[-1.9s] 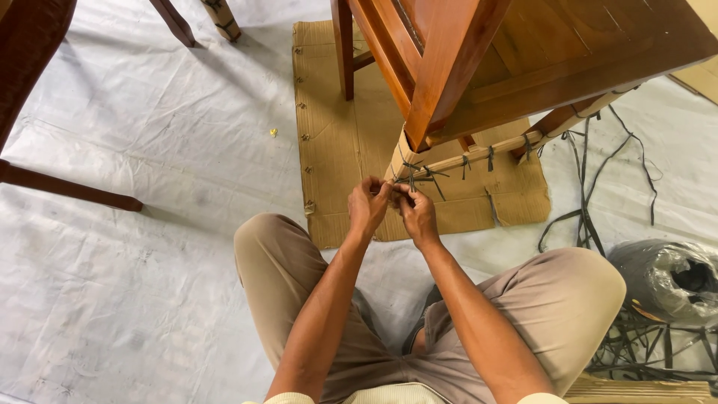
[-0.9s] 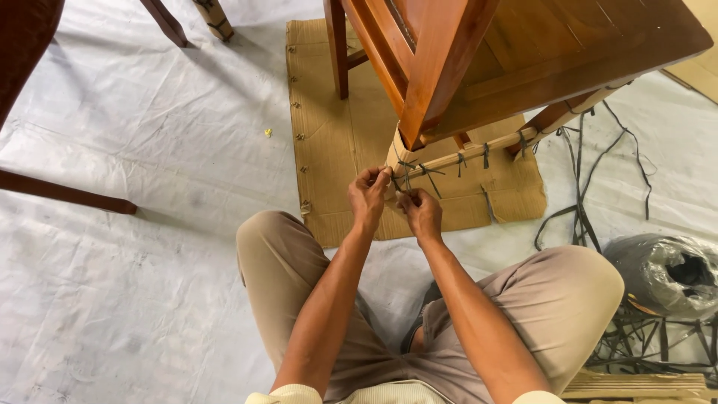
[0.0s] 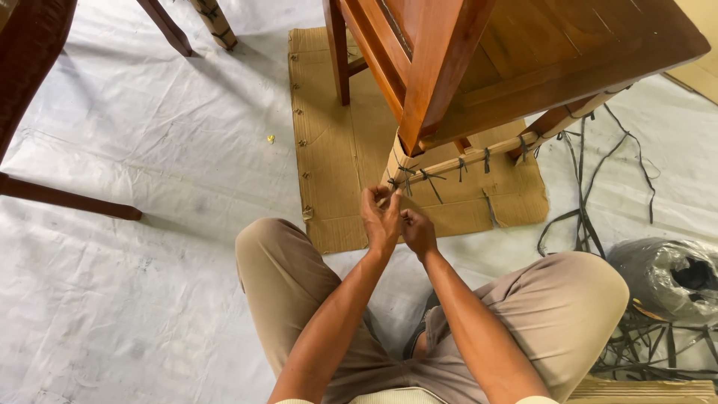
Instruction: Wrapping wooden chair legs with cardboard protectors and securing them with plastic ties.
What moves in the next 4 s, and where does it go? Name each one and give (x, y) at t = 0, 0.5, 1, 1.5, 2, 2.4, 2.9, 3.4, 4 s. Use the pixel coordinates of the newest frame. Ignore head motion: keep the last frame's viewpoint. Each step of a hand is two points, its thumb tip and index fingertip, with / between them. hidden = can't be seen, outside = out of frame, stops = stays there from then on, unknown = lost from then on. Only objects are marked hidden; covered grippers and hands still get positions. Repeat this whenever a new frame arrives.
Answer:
dark plastic tie strip: hidden hidden hidden hidden hidden hidden (566, 298) (504, 240) (428, 213)
left hand: (396, 191)/(386, 190) (419, 222)/(415, 220) (438, 239)/(430, 237) (465, 258)/(458, 255) (486, 275)/(479, 269) (488, 275)/(481, 269) (485, 276)/(477, 270) (477, 236)/(469, 244) (430, 216)/(430, 224)
right hand: (398, 216)/(396, 219) (407, 237)/(409, 236) (431, 254)/(431, 253) (465, 267)/(466, 264) (508, 283)/(519, 280) (543, 290)/(570, 281) (544, 297)/(553, 293) (481, 262)/(483, 247) (431, 247)/(430, 244)

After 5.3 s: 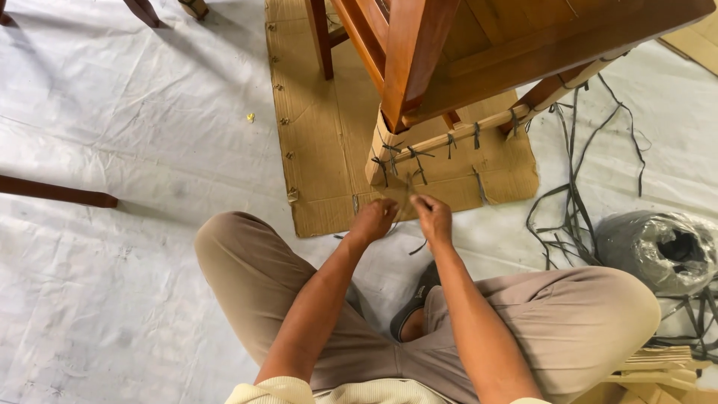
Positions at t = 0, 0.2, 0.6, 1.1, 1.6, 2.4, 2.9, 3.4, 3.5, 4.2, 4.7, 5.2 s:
dark plastic tie strip: (392, 224) (399, 220) (402, 220) (396, 225) (413, 209) (417, 203) (405, 203) (477, 181) (475, 167) (390, 140) (385, 169) (382, 194)
dark plastic tie strip with curled end: (422, 245) (422, 254) (439, 220) (444, 218) (459, 221) stops
left hand: (395, 209)/(395, 203) (404, 197)/(404, 203) (401, 234)/(402, 213) (398, 248)/(397, 235) (419, 214)/(421, 209) (418, 210)/(412, 207) (393, 191)/(387, 189) (353, 143)/(349, 141) (360, 134)/(358, 132) (371, 124)/(377, 118) (367, 165)/(362, 165) (379, 183)/(380, 187)
right hand: (413, 198)/(411, 197) (401, 213)/(399, 214) (432, 215)/(431, 220) (436, 221)/(434, 227) (427, 212)/(416, 207) (425, 212)/(420, 216) (425, 215)/(423, 219) (487, 189)/(482, 190) (480, 175)/(479, 179) (401, 138)/(400, 145) (406, 166)/(403, 169) (395, 192)/(398, 196)

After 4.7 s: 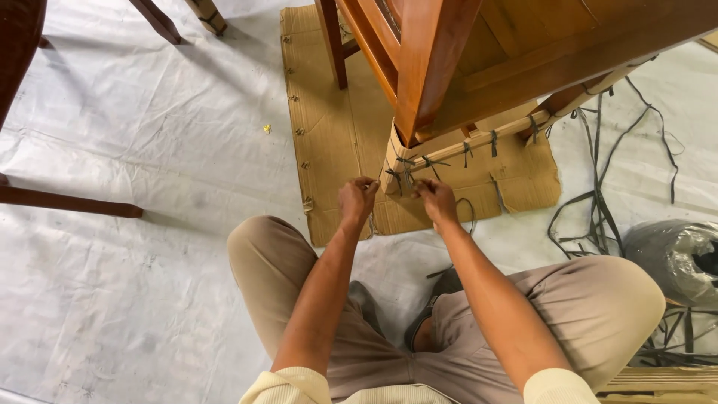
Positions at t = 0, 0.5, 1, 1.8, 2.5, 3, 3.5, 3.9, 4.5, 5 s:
dark plastic tie strip: (395, 184) (393, 210) (400, 209) (404, 212) (397, 203) (394, 200) (397, 198) (398, 195) (396, 195) (392, 199)
left hand: (378, 181)/(372, 181) (390, 199)/(391, 202) (397, 203)/(395, 208) (402, 208)/(402, 209) (398, 211)/(395, 207) (391, 204)/(385, 206) (391, 195)/(395, 195) (391, 194)/(392, 195) (394, 204)/(393, 193) (389, 203)/(387, 199)
right hand: (417, 182)/(414, 185) (406, 210)/(409, 213) (405, 221)/(405, 222) (409, 209)/(411, 207) (398, 202)/(400, 198) (400, 208)/(395, 199) (400, 205)/(399, 202) (400, 198)/(404, 196) (397, 203)/(398, 200) (399, 207)/(396, 202)

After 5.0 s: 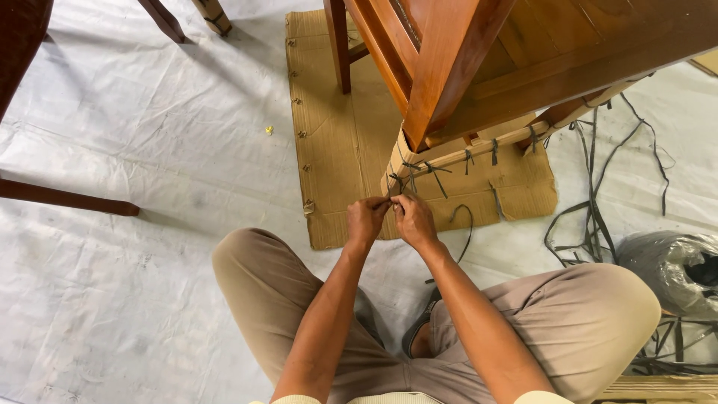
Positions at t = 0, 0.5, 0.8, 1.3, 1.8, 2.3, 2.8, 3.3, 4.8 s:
left hand: (387, 200)/(385, 196) (387, 199)/(386, 198) (384, 194)/(385, 200) (371, 184)/(372, 187) (367, 178)/(366, 182) (366, 182)/(367, 186) (365, 180)/(365, 184) (367, 177)/(366, 181) (384, 189)/(382, 193)
right hand: (397, 204)/(394, 199) (397, 204)/(395, 198) (394, 204)/(392, 197) (400, 198)/(402, 197) (408, 196)/(411, 195) (407, 195)/(407, 194) (400, 205)/(396, 199) (400, 201)/(395, 196) (393, 197)/(395, 191)

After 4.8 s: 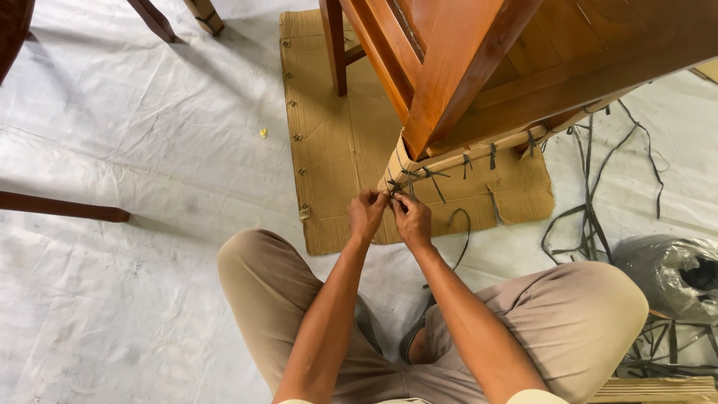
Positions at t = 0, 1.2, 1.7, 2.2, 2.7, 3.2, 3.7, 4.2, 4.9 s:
right hand: (394, 199)/(396, 192) (391, 198)/(394, 197) (391, 197)/(397, 197) (392, 201)/(392, 197) (390, 200)/(390, 196) (392, 198)/(392, 195) (392, 199)/(393, 195) (391, 198)/(393, 194) (394, 208)/(397, 208)

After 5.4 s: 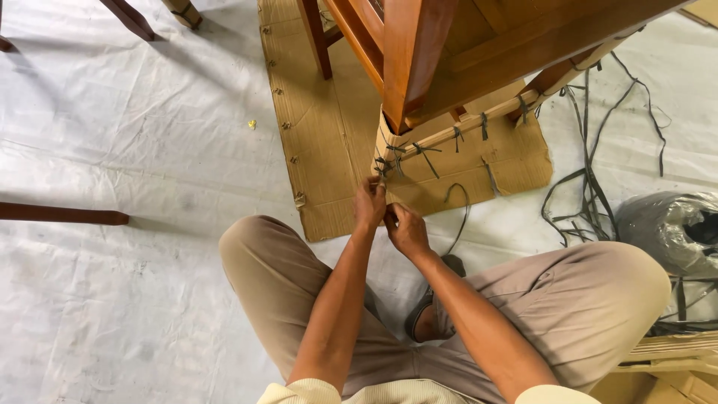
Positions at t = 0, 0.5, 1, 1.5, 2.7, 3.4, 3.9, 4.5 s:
dark plastic tie strip with curled end: (466, 215) (465, 219) (448, 218) (417, 239) (447, 253) (445, 256) (444, 249) (442, 239)
left hand: (381, 182)/(378, 178) (385, 196)/(384, 192) (402, 204)/(397, 202) (405, 202)/(407, 210) (380, 189)/(373, 179) (385, 177)/(380, 177) (385, 176)/(378, 177) (387, 171)/(373, 145)
right hand: (387, 212)/(389, 213) (436, 233)/(445, 217) (441, 225)/(440, 221) (410, 232)/(410, 228) (451, 201)/(443, 202) (444, 206)/(438, 205) (437, 203)/(433, 204) (434, 196)/(429, 197)

